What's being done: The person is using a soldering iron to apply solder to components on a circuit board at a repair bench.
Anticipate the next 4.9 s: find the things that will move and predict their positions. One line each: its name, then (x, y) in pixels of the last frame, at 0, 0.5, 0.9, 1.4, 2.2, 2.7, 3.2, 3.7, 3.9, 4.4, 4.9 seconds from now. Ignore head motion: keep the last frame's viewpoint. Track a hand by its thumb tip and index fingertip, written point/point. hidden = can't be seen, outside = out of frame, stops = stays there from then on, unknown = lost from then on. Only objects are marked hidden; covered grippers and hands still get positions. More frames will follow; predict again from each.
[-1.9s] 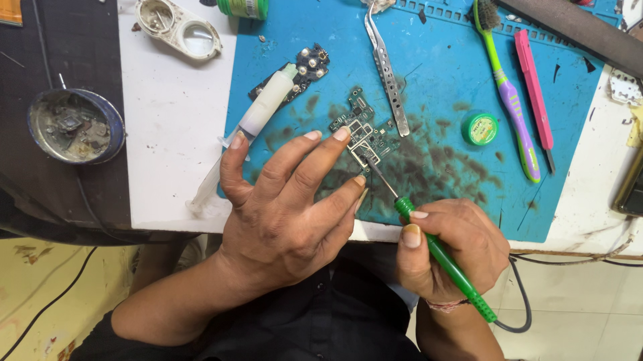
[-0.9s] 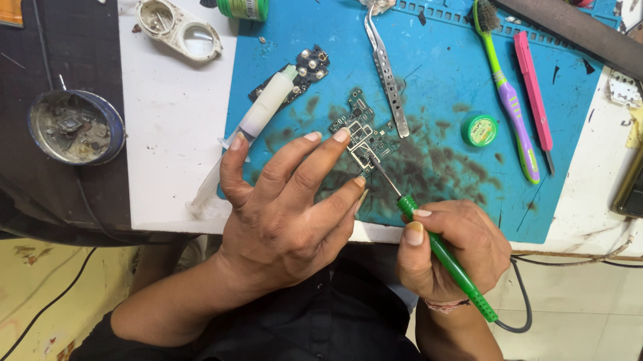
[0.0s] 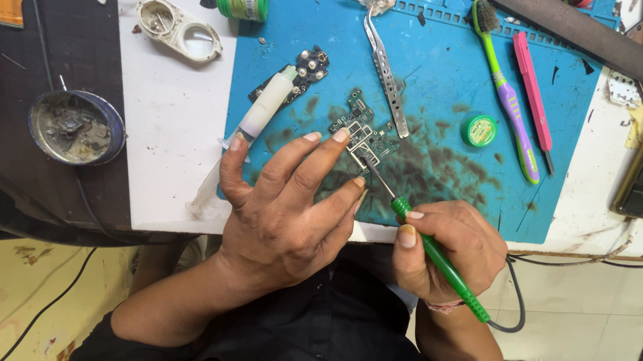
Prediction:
green soldering iron: (431, 248) (434, 247) (436, 248) (439, 247) (477, 247) (456, 237) (441, 229) (437, 231) (436, 229) (437, 227) (440, 226)
green circuit board with metal shield frames: (362, 141) (362, 141) (362, 141) (362, 141) (369, 152) (368, 138) (369, 142) stops
left hand: (355, 204)/(353, 190) (351, 205)/(357, 187) (354, 204)/(354, 189) (352, 204)/(356, 187) (332, 176)/(375, 116) (353, 172)/(350, 109) (356, 170)/(355, 120) (355, 171)/(354, 121) (356, 170)/(354, 123) stops
right hand: (406, 215)/(422, 212) (410, 217)/(427, 213) (411, 217)/(428, 214) (413, 215)/(428, 212) (462, 239)/(488, 217) (443, 212)/(458, 202) (421, 203)/(435, 193) stops

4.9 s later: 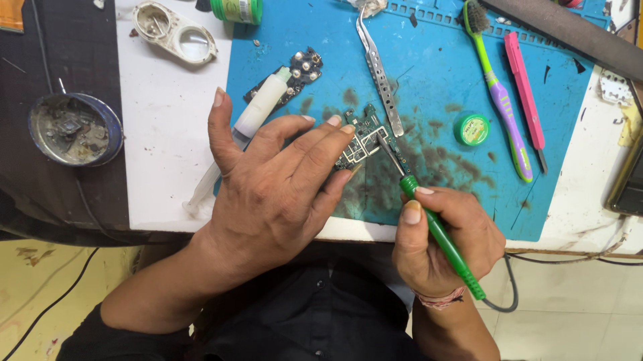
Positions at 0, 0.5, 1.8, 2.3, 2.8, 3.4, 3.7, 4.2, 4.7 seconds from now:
green soldering iron: (434, 225) (432, 227) (436, 231) (439, 237) (437, 236) (440, 238) (460, 235) stops
plastic syringe: (242, 132) (242, 132) (242, 132) (242, 132) (242, 132) (242, 132) (242, 132) (214, 130) (248, 66)
small dark keypad board: (293, 77) (293, 77) (293, 77) (293, 77) (293, 77) (293, 77) (293, 77) (293, 77) (297, 91)
left hand: (350, 173)/(348, 127) (351, 171)/(349, 127) (346, 170)/(348, 123) (344, 167)/(350, 130) (343, 166)/(349, 127) (345, 166)/(349, 122) (326, 175)/(319, 139) (234, 135)/(207, 106) (255, 128)/(253, 105)
right hand: (412, 199)/(426, 190) (413, 203)/(426, 195) (417, 203)/(430, 194) (420, 208)/(435, 202) (418, 208)/(433, 203) (420, 207)/(434, 199) (445, 214)/(462, 202) stops

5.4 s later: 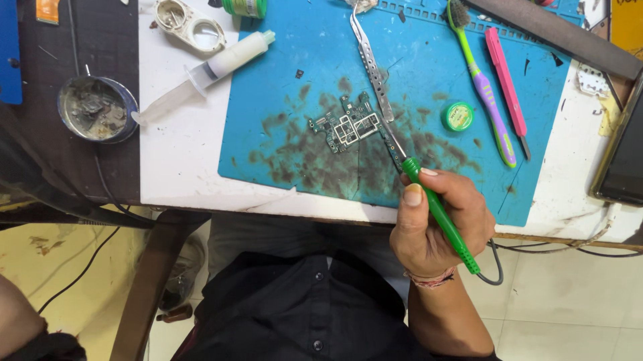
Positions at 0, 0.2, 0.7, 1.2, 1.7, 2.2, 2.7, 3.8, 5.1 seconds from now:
green circuit board with metal shield frames: (354, 127) (354, 127) (354, 127) (357, 124) (358, 128) (355, 117) (362, 115) (372, 97) (372, 94)
metal tweezers: (372, 64) (372, 64) (372, 64) (372, 64) (372, 64) (372, 59) (377, 60) (389, 54) (391, 49)
left hand: (191, 107)/(175, 78) (186, 112)/(164, 79) (203, 181)/(154, 116) (339, 144)/(344, 91) (319, 132)/(345, 101) (325, 122)/(354, 89) (340, 152)/(358, 72) (352, 141)/(355, 66) (353, 144)/(360, 61)
right hand: (418, 184)/(433, 174) (417, 182)/(429, 173) (413, 177)/(427, 169) (419, 175)/(435, 173) (425, 182)/(445, 175) (418, 183)/(438, 177) (413, 186)/(427, 183) (413, 175)/(427, 171) (406, 175)/(421, 174)

